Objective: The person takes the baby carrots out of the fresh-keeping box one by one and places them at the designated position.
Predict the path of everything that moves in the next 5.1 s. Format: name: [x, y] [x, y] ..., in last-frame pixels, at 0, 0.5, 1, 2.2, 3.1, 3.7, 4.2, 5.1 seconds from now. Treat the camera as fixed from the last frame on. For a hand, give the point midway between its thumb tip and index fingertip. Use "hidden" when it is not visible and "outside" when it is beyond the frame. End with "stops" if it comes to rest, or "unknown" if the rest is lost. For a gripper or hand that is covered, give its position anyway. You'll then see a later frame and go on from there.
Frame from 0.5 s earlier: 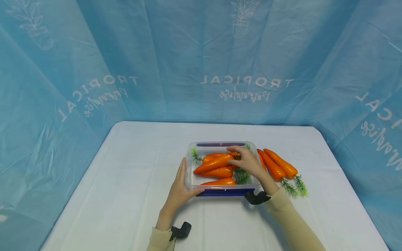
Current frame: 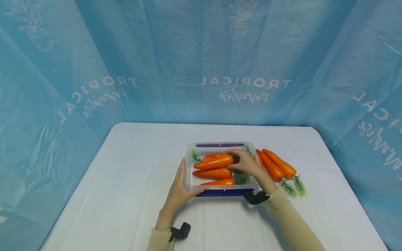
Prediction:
orange carrot with green top: [216, 162] [216, 161] [217, 157] [281, 150] [297, 162] [294, 165] [292, 166] [290, 166]
right hand: [222, 159] [222, 159] [224, 156] [286, 156] [300, 168] [298, 172] [295, 173] [291, 158]

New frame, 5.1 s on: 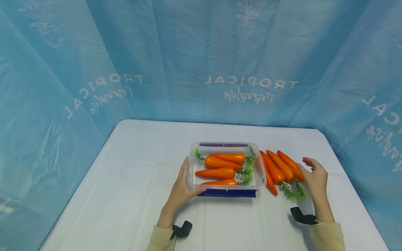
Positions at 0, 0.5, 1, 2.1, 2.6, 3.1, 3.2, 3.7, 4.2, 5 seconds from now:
orange carrot with green top: [217, 173] [217, 173] [217, 173] [217, 173] [217, 173] [220, 172] [220, 172] [219, 172] [218, 166] [221, 158]
right hand: [295, 160] [274, 153] [247, 154] [223, 166] [223, 170] [224, 172] [224, 171] [225, 171] [221, 164] [226, 158]

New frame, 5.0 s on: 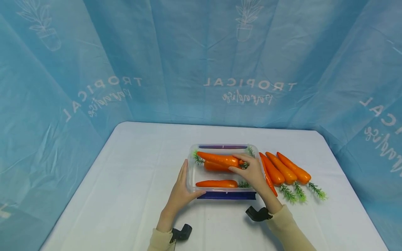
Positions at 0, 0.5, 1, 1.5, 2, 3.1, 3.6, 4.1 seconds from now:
orange carrot with green top: [220, 160] [237, 151] [260, 146] [281, 146] [294, 151] [302, 161] [299, 163] [298, 161]
right hand: [226, 160] [243, 154] [265, 150] [284, 151] [296, 155] [304, 163] [302, 167] [305, 163]

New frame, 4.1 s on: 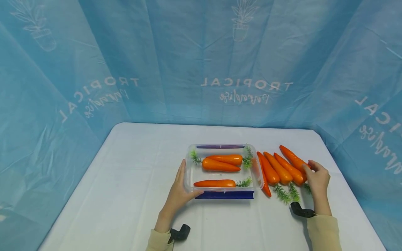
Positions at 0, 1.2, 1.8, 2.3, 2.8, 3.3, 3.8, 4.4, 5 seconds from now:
right hand: [302, 162] [263, 150] [237, 151] [225, 155] [224, 161] [224, 166] [224, 171] stops

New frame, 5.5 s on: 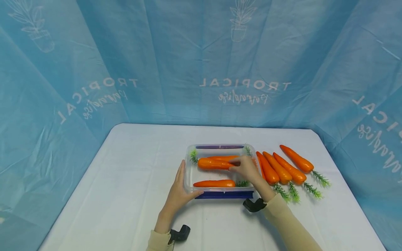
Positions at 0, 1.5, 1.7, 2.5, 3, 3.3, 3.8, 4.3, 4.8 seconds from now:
orange carrot with green top: [215, 164] [223, 156] [227, 152] [262, 144] [275, 151] [276, 157] [271, 163] [271, 164] [274, 164]
right hand: [224, 165] [236, 159] [241, 157] [274, 155] [286, 163] [285, 168] [279, 173] [275, 175] [276, 176]

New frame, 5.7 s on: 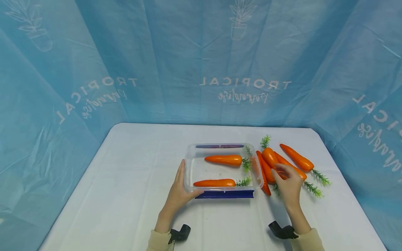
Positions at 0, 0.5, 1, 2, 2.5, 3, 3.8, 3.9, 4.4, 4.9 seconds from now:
orange carrot with green top: [217, 183] [217, 183] [217, 183] [217, 183] [217, 183] [216, 184] [216, 182] [216, 182] [216, 177] [218, 164]
right hand: [267, 166] [249, 161] [234, 160] [223, 170] [222, 176] [222, 179] [223, 183] [223, 182] [221, 175] [223, 165]

